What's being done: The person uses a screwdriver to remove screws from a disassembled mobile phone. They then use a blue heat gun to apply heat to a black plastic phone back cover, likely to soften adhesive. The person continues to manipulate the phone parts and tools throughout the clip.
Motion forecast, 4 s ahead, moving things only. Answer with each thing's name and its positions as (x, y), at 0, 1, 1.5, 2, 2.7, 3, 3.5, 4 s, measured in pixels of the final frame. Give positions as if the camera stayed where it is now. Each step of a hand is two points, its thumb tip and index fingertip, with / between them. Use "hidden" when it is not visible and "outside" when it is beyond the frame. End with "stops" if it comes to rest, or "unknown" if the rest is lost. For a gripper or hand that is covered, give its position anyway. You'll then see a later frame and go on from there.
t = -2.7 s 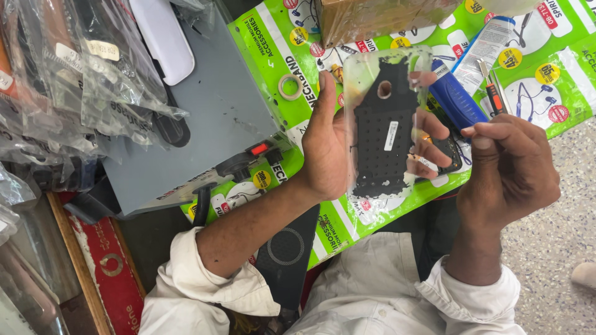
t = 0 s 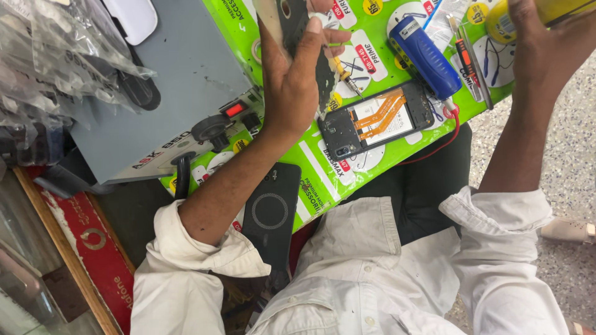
black and clear phone back cover: (303, 47) (363, 134) (358, 135) (351, 142) (349, 150) stops
left hand: (315, 28)/(310, 5) (393, 103)/(409, 79) (387, 104)/(396, 89) (383, 110)/(388, 91) (379, 116)/(382, 113) (379, 114)/(386, 109) (379, 115)/(391, 94) (382, 117)/(383, 129)

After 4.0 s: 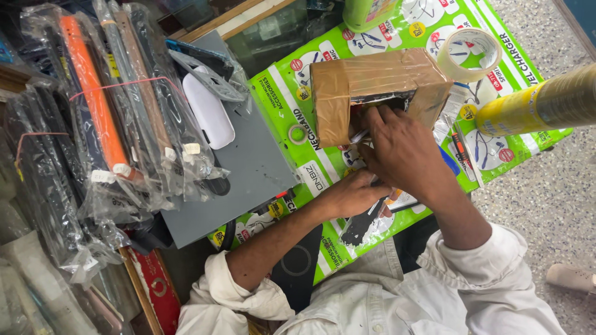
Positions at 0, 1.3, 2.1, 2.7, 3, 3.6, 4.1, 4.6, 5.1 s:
taped cardboard box: (377, 96) (372, 62) (380, 94) (368, 83) (354, 91) (343, 83) (347, 87) (356, 93) (345, 94)
thin lavender pry tool: (359, 137) (383, 64) (342, 90) stops
left hand: (393, 191)/(393, 198) (393, 190)/(402, 170) (384, 192)/(397, 180) (383, 192)/(397, 182) (381, 193)/(389, 193) (379, 193)/(387, 189) (381, 193)/(389, 181) (389, 192)/(394, 189) (386, 192)/(401, 180)
right hand: (361, 149)/(369, 123) (406, 89)/(415, 73) (379, 144)/(377, 130) (373, 129)/(365, 114) (360, 150)/(344, 129) (341, 138)/(335, 114) (343, 139)/(334, 116) (353, 143)/(348, 126) (352, 137)/(349, 125)

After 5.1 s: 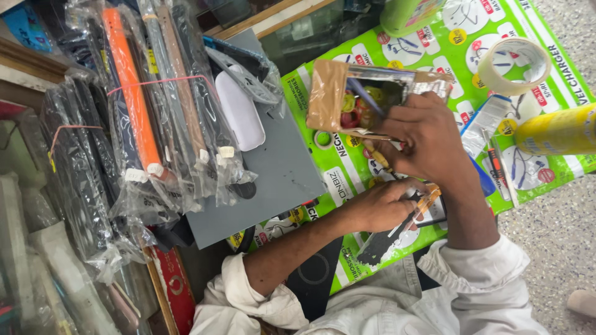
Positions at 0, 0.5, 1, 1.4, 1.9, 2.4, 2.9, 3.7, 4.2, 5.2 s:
black and clear phone back cover: (389, 231) (390, 230) (396, 205) (367, 164) (394, 197) (400, 200) (395, 192) (400, 186) stops
taped cardboard box: (377, 100) (340, 66) (339, 68) (339, 68) (339, 68) (339, 68) hidden hidden hidden hidden
yellow screwdriver: (377, 155) (377, 155) (377, 155) (439, 161) (541, 170) (508, 228) (462, 257) (440, 266) (432, 264) (428, 264)
left hand: (412, 205)/(429, 193) (410, 204)/(426, 193) (412, 171)/(425, 155) (321, 132)/(356, 109) (377, 150)/(418, 136) (400, 169)/(425, 159) (378, 146)/(407, 141) (399, 157)/(399, 146) stops
right hand: (383, 146)/(380, 133) (372, 95)/(363, 80) (441, 131)/(447, 119) (402, 177)/(401, 157) (482, 162)/(496, 155) (465, 212)/(489, 214) (443, 246)/(454, 248) (416, 248)/(431, 255) (412, 246)/(427, 253) (409, 244)/(423, 250)

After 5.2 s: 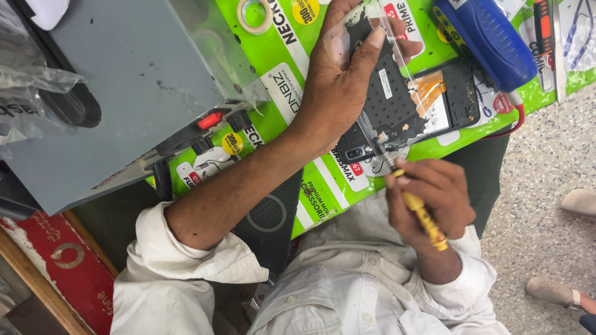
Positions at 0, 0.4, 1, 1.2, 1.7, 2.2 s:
black and clear phone back cover: (380, 88) (375, 90) (361, 90) (362, 90) (355, 87) (355, 86)
yellow screwdriver: (415, 204) (416, 204) (411, 203) (409, 205) (410, 196) (407, 194)
left hand: (379, 30)/(379, 5) (361, 18)/(382, 10) (291, 12)/(364, 17) (288, 12)/(356, 9) (280, 9)/(350, 14) (277, 14)/(340, 5)
right hand: (394, 168)/(411, 177) (394, 167)/(413, 176) (382, 171)/(403, 181) (378, 176)/(400, 184) (378, 166)/(401, 173) (377, 163)/(400, 170)

